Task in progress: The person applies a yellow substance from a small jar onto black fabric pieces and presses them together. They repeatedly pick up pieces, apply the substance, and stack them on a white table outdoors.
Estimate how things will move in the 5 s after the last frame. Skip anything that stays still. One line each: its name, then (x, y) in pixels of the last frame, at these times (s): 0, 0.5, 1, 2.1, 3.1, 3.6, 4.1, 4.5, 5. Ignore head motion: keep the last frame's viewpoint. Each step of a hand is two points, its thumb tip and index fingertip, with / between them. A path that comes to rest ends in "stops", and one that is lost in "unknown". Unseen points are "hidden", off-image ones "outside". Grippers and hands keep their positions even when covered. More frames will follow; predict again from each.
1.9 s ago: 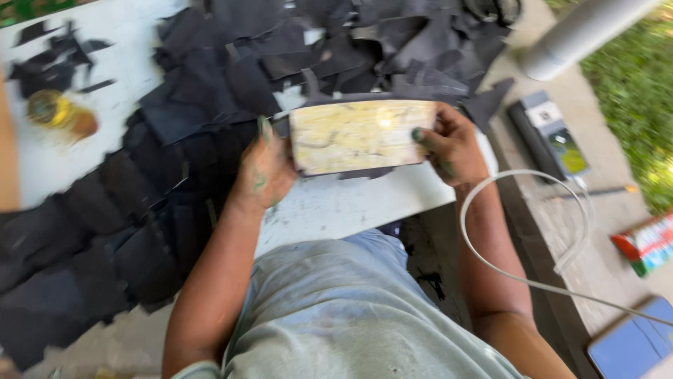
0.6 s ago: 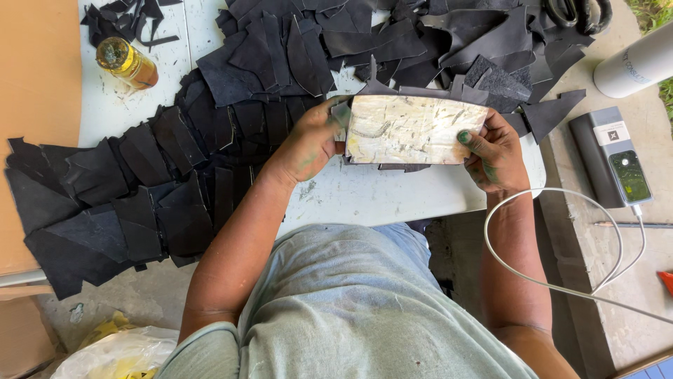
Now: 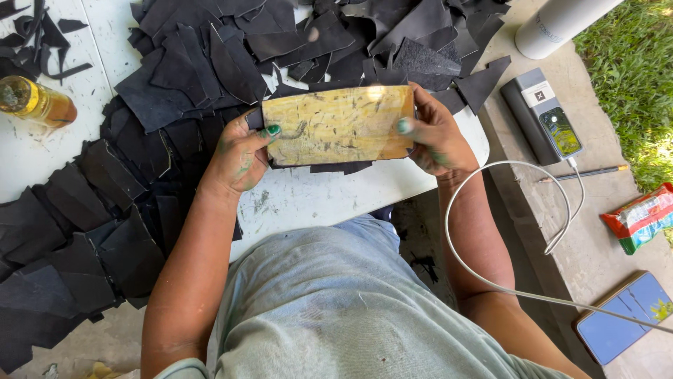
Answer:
yellow rectangular template board: (339, 126) (341, 123) (339, 125) (343, 128) (354, 130) (337, 130) (337, 131) (368, 115) (364, 119)
black leather patchwork panel: (341, 166) (344, 163) (345, 165) (347, 167) (346, 88) (338, 91) (338, 88) (348, 117) (353, 77)
left hand: (274, 129)/(282, 110) (276, 127)/(283, 107) (275, 128)/(284, 111) (285, 138)/(290, 108) (280, 132)/(308, 115) (280, 137)/(280, 109) (275, 132)/(283, 109) (256, 81)/(316, 94) (317, 123)/(330, 108)
right hand: (405, 115)/(392, 88) (394, 116)/(387, 91) (391, 117)/(385, 95) (388, 121)/(384, 94) (394, 122)/(390, 99) (394, 130)/(393, 109) (395, 126)/(391, 101) (392, 122)/(375, 102) (404, 123)/(397, 103)

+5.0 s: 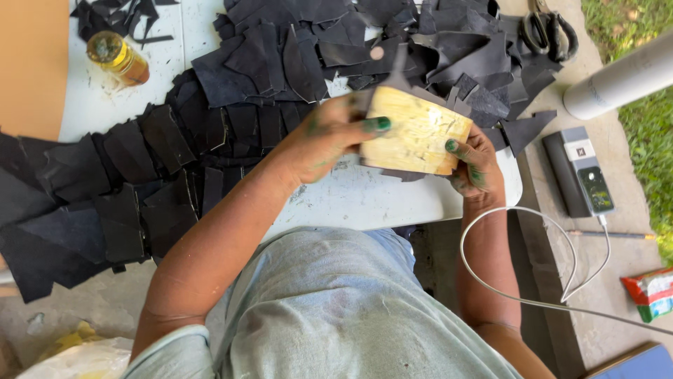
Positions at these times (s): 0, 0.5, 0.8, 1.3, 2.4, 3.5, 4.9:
yellow rectangular template board: (414, 132) (391, 142) (392, 142) (394, 147) (457, 129) (473, 130) (482, 131)
black leather patchwork panel: (412, 91) (393, 112) (393, 112) (394, 114) (357, 134) (355, 147) (383, 168)
black leather piece with pointed tip: hidden hidden hidden hidden (313, 144) (313, 146) (329, 165)
left hand: (377, 124)/(388, 114) (342, 132)/(345, 114) (331, 123)/(346, 119) (326, 122)/(346, 122) (318, 134)/(309, 107) (309, 143)/(313, 121) (168, 25)/(163, 20)
right hand: (448, 143)/(444, 123) (432, 147)/(429, 130) (433, 147)/(431, 130) (434, 147)/(435, 130) (495, 138)/(513, 115) (520, 138)/(540, 120) (516, 163)/(524, 145)

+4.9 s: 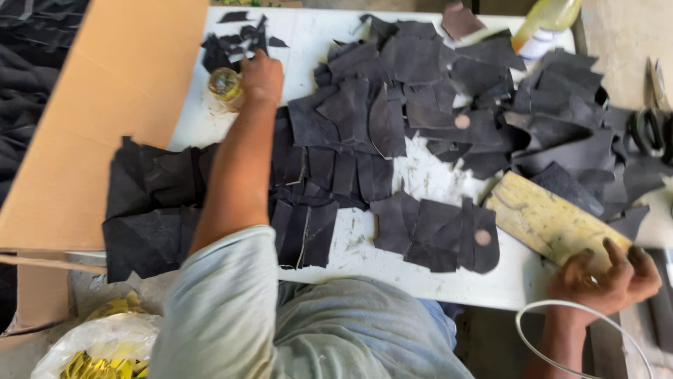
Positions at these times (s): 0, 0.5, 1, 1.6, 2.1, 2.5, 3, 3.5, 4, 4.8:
black leather patchwork panel: (440, 234) (432, 228) (446, 248) (508, 237) stops
thin black leather strip: hidden hidden (390, 203) (429, 221) (477, 200) (468, 192) (352, 172) (226, 166) (239, 199) (360, 175)
small glass jar of yellow glue: (228, 91) (228, 91) (228, 91) (228, 91) (228, 91) (228, 91) (228, 91) (228, 91) (235, 98) (456, 166)
stained yellow jar lid: (223, 82) (223, 82) (223, 82) (223, 82) (223, 82) (223, 82) (223, 82) (223, 82) (237, 90) (462, 160)
left hand: (272, 72)/(269, 68) (391, 198)/(402, 190) (389, 213)/(398, 197) (416, 244)/(425, 182) (363, 324)/(376, 317) (317, 182)/(325, 169) (343, 188)/(341, 174) (239, 182)/(221, 181) (236, 206)/(225, 193) (357, 184)/(358, 158)
right hand: (590, 263)/(603, 248) (468, 229)/(468, 207) (455, 225)/(464, 214) (440, 235)/(435, 214) (486, 216)/(485, 199) (471, 208)/(460, 190) (360, 206)/(352, 184) (264, 151)/(277, 110) (242, 116)/(246, 66) (448, 184)/(475, 143)

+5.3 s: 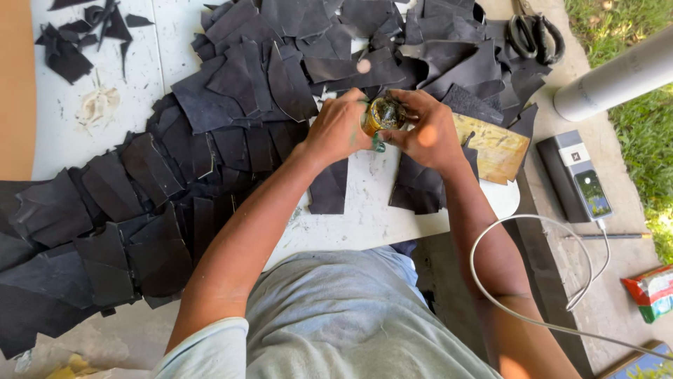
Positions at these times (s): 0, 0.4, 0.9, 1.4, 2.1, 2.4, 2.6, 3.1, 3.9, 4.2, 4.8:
thin black leather strip: (327, 129) (358, 116) (320, 117) (323, 140) (347, 176) (348, 177) (347, 176) (342, 172) (324, 153) (331, 144) (342, 145)
stained yellow jar lid: (385, 113) (453, 84) (445, 168) (443, 173) stops
left hand: (371, 142)/(364, 121) (366, 144)/(368, 117) (323, 111)/(330, 83) (316, 147)/(314, 108) (339, 181)/(353, 123) (342, 185)/(357, 125) (342, 185)/(354, 124) (334, 177)/(344, 117) (314, 163)/(310, 132) (320, 171)/(321, 126) (333, 178)/(341, 118)
right hand: (382, 137)/(391, 92) (432, 125)/(442, 76) (428, 183)/(443, 129) (369, 156)/(368, 124) (402, 185)/(390, 130) (395, 189)/(380, 136) (390, 197)/(375, 145) (384, 191)/(377, 154) (384, 157)/(374, 124) (403, 174)/(392, 139) (376, 212)/(354, 165)

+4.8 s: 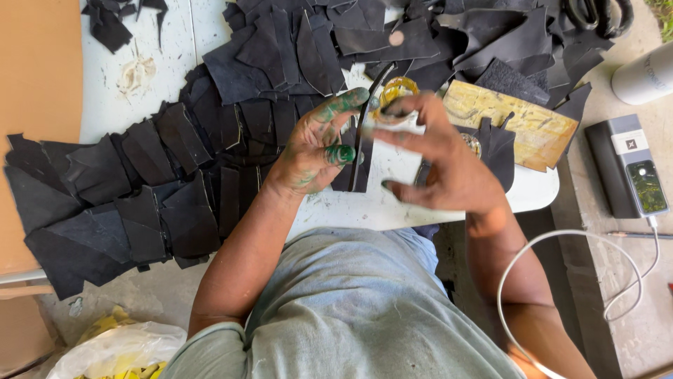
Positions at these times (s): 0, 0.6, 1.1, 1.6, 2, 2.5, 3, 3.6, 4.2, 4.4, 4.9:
thin black leather strip: (360, 126) (355, 125) (358, 133) (361, 146) (359, 128) (353, 128) (371, 157) (346, 133) (356, 145) (365, 151) (360, 153)
left hand: (350, 159)/(360, 99) (346, 160)/(356, 90) (347, 168)/(362, 98) (346, 180)/(365, 112) (348, 163)/(360, 98) (340, 142)/(301, 83) (354, 171)/(354, 121) (336, 152)/(337, 123) (342, 156)/(344, 116) (350, 163)/(361, 119) (348, 161)/(358, 117)
right hand: (392, 194)/(371, 145) (388, 213)/(367, 193) (393, 170)/(366, 142) (418, 139)/(400, 99) (386, 206)/(366, 184) (385, 149)/(422, 86) (393, 163)/(402, 78) (393, 138)/(389, 111) (423, 169)/(412, 124) (411, 177)/(397, 123) (392, 192)/(375, 157)

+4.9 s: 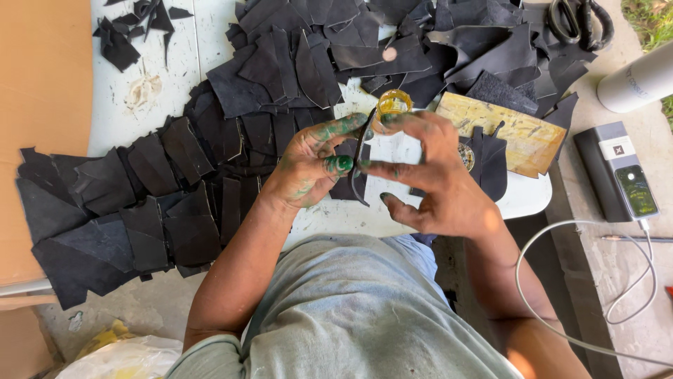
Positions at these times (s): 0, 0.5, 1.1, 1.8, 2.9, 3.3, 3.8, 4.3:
thin black leather strip: (357, 156) (355, 146) (345, 132) (343, 137) (357, 130) (349, 127) (355, 130) (360, 139)
left hand: (345, 165)/(355, 120) (341, 161)/(347, 118) (332, 161)/(334, 119) (334, 171)/(335, 109) (346, 165)/(353, 103) (344, 158)/(347, 94) (347, 166)/(354, 101) (349, 171)/(358, 103)
right hand: (390, 195)/(371, 159) (392, 198)/(381, 158) (406, 119)/(398, 106) (410, 136)/(399, 106) (394, 202)/(373, 173) (388, 207)/(370, 191) (389, 212)/(371, 190) (386, 208)/(364, 187)

